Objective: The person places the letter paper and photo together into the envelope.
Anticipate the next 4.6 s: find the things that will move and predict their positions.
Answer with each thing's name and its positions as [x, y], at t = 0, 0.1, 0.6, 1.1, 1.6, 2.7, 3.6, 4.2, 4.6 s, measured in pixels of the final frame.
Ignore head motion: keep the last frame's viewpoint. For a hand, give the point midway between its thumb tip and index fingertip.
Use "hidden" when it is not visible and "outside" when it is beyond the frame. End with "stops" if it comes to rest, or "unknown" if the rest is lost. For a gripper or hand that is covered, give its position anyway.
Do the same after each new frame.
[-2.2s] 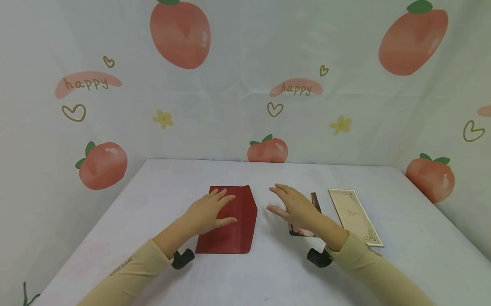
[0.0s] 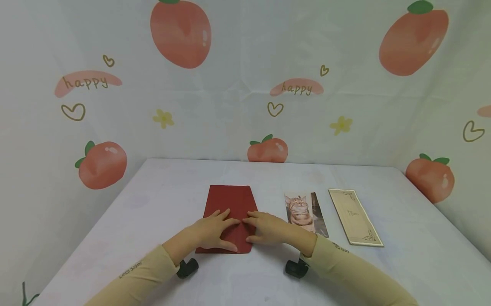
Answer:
right hand: [243, 232] [243, 232] [243, 233] [243, 232] [245, 232] [264, 214] [296, 204] [314, 203] [319, 207]

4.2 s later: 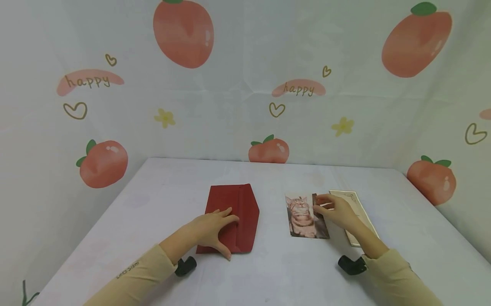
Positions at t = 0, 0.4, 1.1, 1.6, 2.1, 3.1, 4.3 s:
cat photo: [306, 215] [306, 215] [306, 215] [306, 215] [306, 214] [304, 209] [302, 205]
right hand: [315, 204] [320, 208] [319, 215] [320, 215] [321, 210] [320, 204] [317, 198]

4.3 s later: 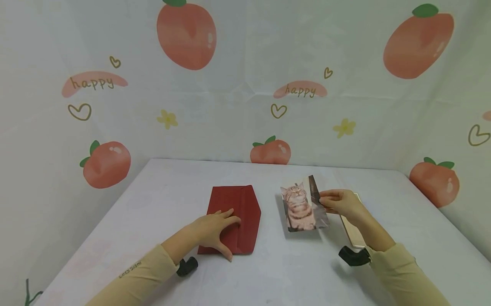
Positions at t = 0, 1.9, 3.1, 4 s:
cat photo: [303, 206] [290, 203] [276, 208] [269, 211]
right hand: [319, 199] [305, 195] [289, 199] [283, 203]

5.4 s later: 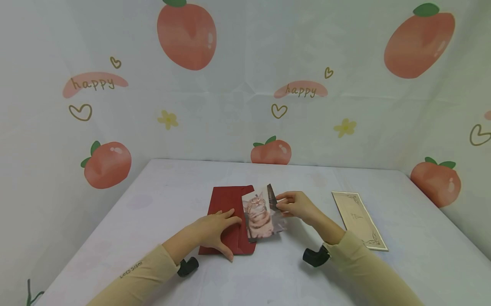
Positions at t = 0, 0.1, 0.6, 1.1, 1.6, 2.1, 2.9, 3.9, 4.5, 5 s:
cat photo: [263, 213] [262, 213] [259, 214] [255, 214] [251, 215] [249, 216] [246, 216] stops
right hand: [274, 204] [274, 204] [270, 204] [266, 205] [263, 207] [261, 208] [257, 206] [252, 208] [250, 208] [248, 210]

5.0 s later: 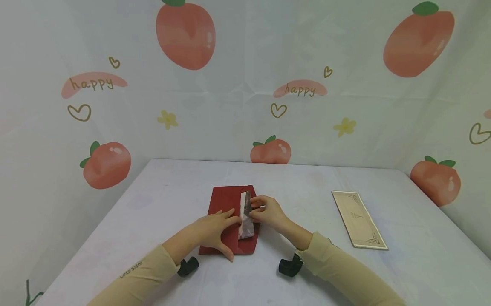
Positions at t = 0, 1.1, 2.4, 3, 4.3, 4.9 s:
right hand: [248, 209] [243, 212] [239, 211] [237, 211] [254, 210] [276, 208]

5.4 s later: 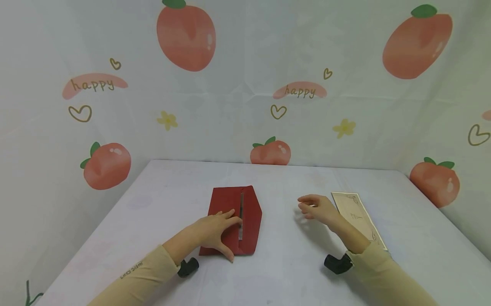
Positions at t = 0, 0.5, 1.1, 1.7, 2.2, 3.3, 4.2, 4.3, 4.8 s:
cream letter paper with ornate border: [358, 219] [358, 219] [358, 219] [358, 219] [358, 220] [358, 217] [352, 213] [350, 212] [345, 212]
right hand: [297, 205] [324, 201] [355, 201] [366, 210] [364, 214] [370, 208] [362, 202] [360, 200] [353, 200]

